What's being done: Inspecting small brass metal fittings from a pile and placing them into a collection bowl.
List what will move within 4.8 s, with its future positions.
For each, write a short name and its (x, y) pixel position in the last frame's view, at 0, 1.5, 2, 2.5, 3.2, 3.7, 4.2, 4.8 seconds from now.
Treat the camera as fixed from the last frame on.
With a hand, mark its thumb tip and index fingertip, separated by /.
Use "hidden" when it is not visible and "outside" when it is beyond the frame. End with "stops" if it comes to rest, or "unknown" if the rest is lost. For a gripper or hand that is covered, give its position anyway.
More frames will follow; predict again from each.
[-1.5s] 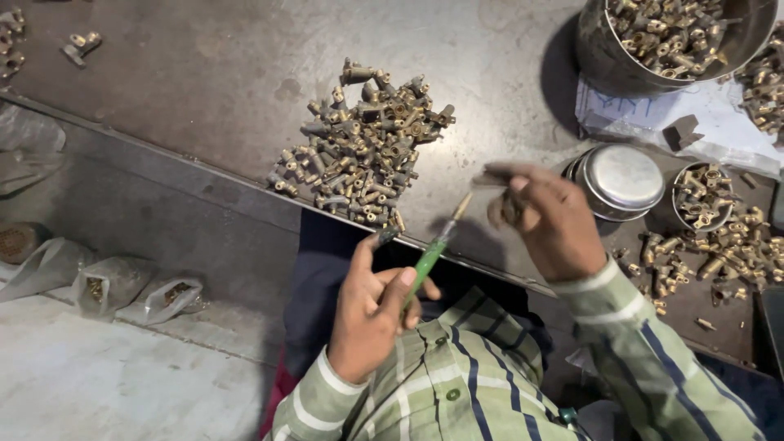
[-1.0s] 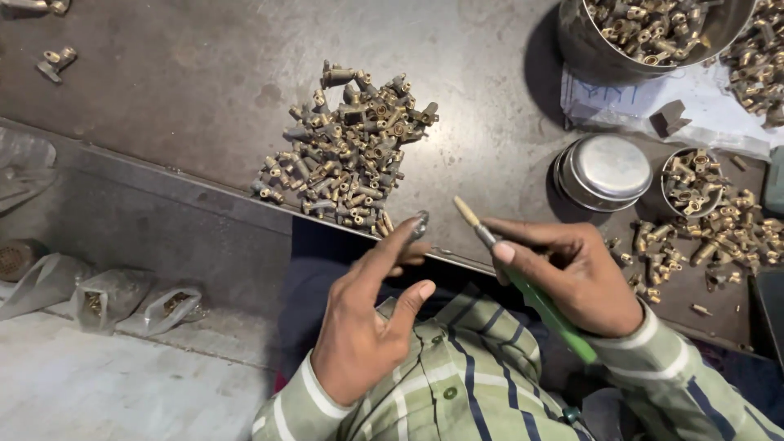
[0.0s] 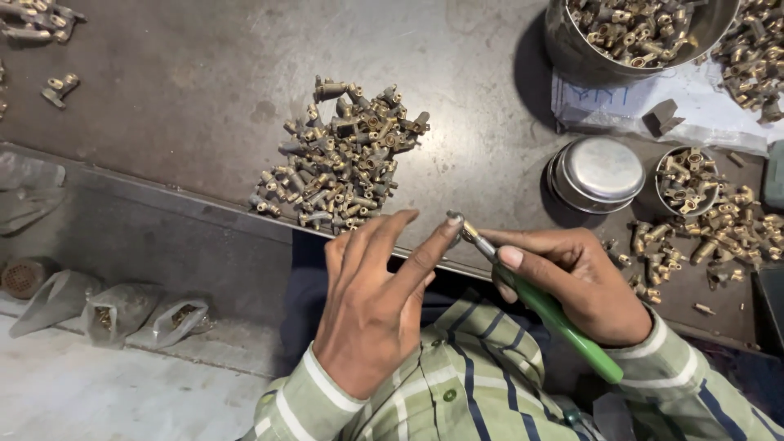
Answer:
green-handled tool with brass tip: (539, 301) (408, 254) (407, 252) (415, 266) (387, 277) (451, 270) (416, 271) (464, 186)
small brass fitting: hidden (484, 199) (486, 192) (492, 215) (459, 204) (542, 185) (500, 210) (584, 85)
left hand: (417, 278)/(450, 219) (389, 269)/(372, 225) (392, 272)/(382, 246) (390, 281)/(373, 238) (372, 288)/(357, 249) (426, 284)/(412, 238) (401, 278)/(399, 251) (446, 217)/(432, 157)
right hand: (508, 258)/(476, 236) (510, 205)/(488, 170) (507, 191)/(495, 187) (519, 215)/(490, 189) (487, 200)/(467, 185) (589, 170)/(563, 166) (512, 215)/(500, 202) (522, 155)/(509, 161)

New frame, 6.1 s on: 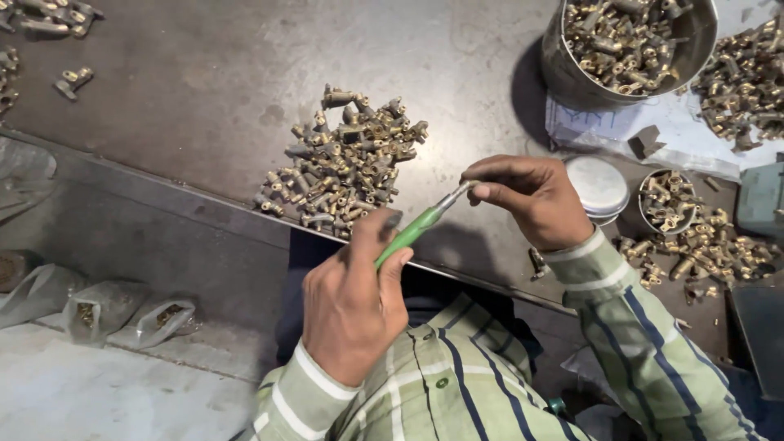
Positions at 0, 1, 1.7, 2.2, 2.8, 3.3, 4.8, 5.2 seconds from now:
green-handled tool with brass tip: (410, 233) (376, 231) (407, 232) (349, 288) (431, 262) (527, 285) (415, 237) (405, 241)
small brass fitting: hidden (447, 141) (453, 197) (381, 251) hidden hidden (496, 184) (474, 194)
left hand: (398, 248)/(382, 208) (366, 246)/(339, 213) (393, 255)/(397, 212) (346, 304)/(332, 274) (417, 267)/(397, 224) (424, 276)/(425, 209) (396, 254)/(384, 224) (385, 261)/(377, 228)
right hand: (479, 191)/(468, 175) (446, 130)/(448, 126) (451, 185)/(448, 187) (457, 191)/(438, 199) (463, 229)/(441, 224) (494, 249)/(474, 228) (516, 162)/(493, 157) (498, 185)/(477, 172)

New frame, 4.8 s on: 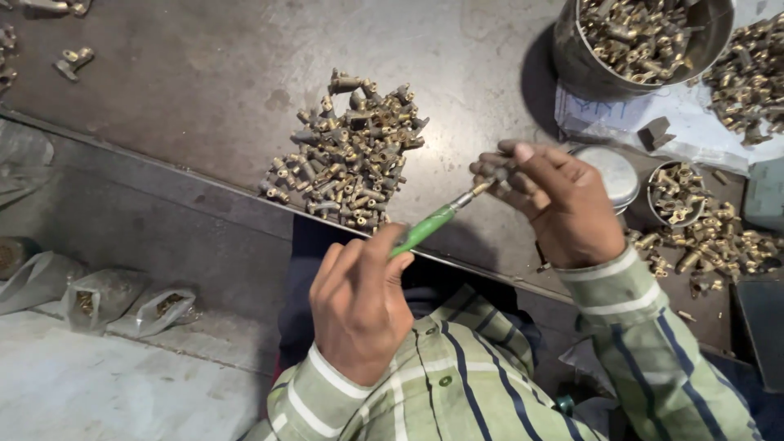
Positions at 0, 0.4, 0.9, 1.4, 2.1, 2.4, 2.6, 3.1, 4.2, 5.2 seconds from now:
green-handled tool with brass tip: (420, 232) (410, 236) (415, 251) (426, 245) (421, 250) (418, 247) (442, 250) (424, 249) (408, 257) (455, 229)
small brass fitting: (502, 178) (479, 188) (484, 194) (486, 188) (497, 200) (486, 195) (547, 154) (516, 176) (478, 214) (523, 175)
left hand: (400, 248)/(389, 218) (389, 255)/(382, 222) (392, 258)/(370, 217) (404, 256)/(396, 231) (404, 262)/(389, 220) (391, 252)/(376, 218) (408, 259)/(414, 234) (402, 262)/(386, 219) (388, 267)/(370, 227) (432, 253)/(430, 224)
right hand: (524, 155)/(500, 150) (505, 178)/(483, 165) (502, 190)/(488, 182) (504, 184)/(491, 178) (533, 184)/(507, 180) (506, 188)/(488, 188) (567, 159)/(541, 160) (547, 172)/(524, 168) (497, 219)/(483, 207) (549, 172)/(547, 147)

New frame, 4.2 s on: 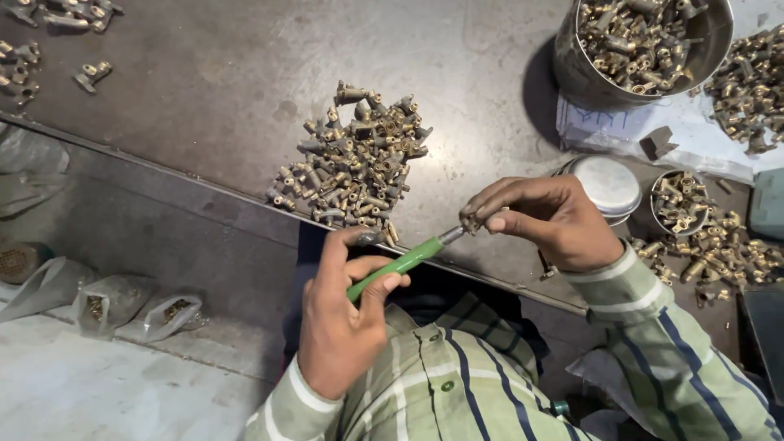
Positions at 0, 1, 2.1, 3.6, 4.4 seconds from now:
green-handled tool with brass tip: (407, 261) (452, 232) (579, 170) (358, 250) (430, 246)
small brass fitting: (475, 219) (519, 181) hidden hidden hidden
left hand: (387, 271)/(370, 231) (429, 256)/(427, 228) (557, 182)/(539, 144) (351, 267)/(326, 231) (410, 270)/(414, 233)
right hand: (494, 224)/(480, 213) (545, 179)/(542, 154) (601, 173)/(579, 172) (468, 234)/(453, 203) (479, 206)/(468, 222)

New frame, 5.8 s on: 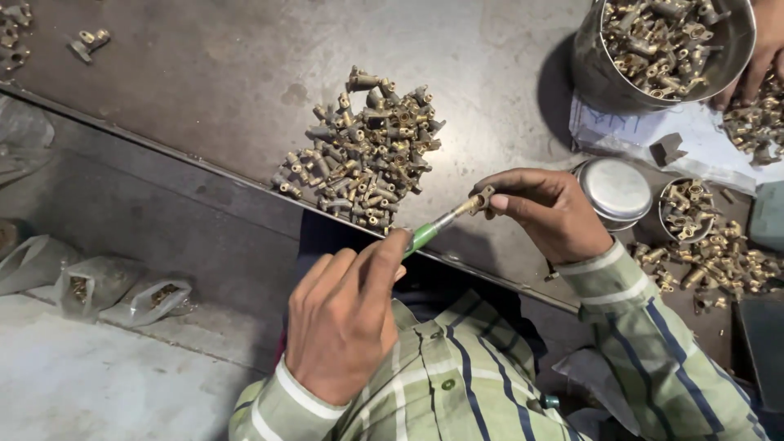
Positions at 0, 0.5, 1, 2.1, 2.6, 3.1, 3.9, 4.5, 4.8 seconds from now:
green-handled tool with brass tip: (414, 243) (381, 272) (361, 293) (532, 288) (552, 305) (541, 293) (428, 218) (433, 236) (438, 253)
small brass fitting: (484, 200) (437, 229) (416, 246) hidden hidden hidden (488, 212) (507, 196) (525, 209)
left hand: (388, 273)/(400, 226) (368, 298)/(371, 250) (360, 299)/(340, 267) (429, 268)/(430, 204) (401, 259)/(473, 211) (449, 274)/(468, 209) (409, 243)/(383, 207) (406, 252)/(398, 212) (409, 259)/(397, 220)
right hand: (500, 204)/(484, 188) (453, 231)/(431, 220) (426, 237)/(411, 222) (505, 251)/(485, 222) (519, 264)/(492, 239) (514, 253)/(489, 225) (515, 185)/(487, 177) (534, 191)/(509, 174) (541, 201)/(523, 179)

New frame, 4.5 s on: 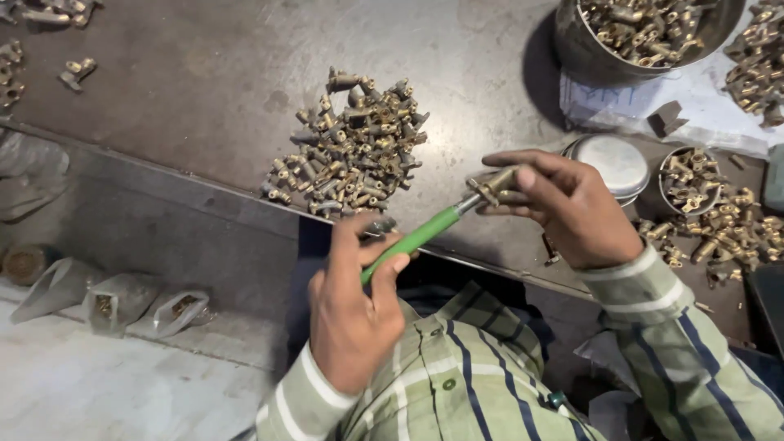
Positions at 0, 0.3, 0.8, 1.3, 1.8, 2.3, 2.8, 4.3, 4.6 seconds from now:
green-handled tool with brass tip: (416, 239) (425, 255) (429, 253) (433, 249) (421, 240) (415, 254) (392, 183) (380, 270) (354, 279)
small brass fitting: (492, 187) (511, 199) (496, 192) (517, 171) (494, 188) (492, 214) hidden hidden hidden
small brass fitting: hidden hidden hidden hidden hidden hidden hidden (426, 214) (393, 234)
left hand: (392, 257)/(378, 218) (396, 264)/(379, 225) (418, 257)/(397, 219) (418, 261)/(405, 227) (401, 265)/(402, 232) (399, 260)/(384, 210) (383, 199)/(359, 150) (376, 284)/(348, 247) (353, 282)/(333, 256)
right hand: (519, 179)/(493, 164) (525, 190)/(506, 168) (518, 185)/(501, 166) (539, 161)/(521, 155) (545, 166)/(503, 154) (586, 152)/(544, 146) (517, 169)/(506, 167) (445, 240)/(440, 220) (437, 200)/(428, 188)

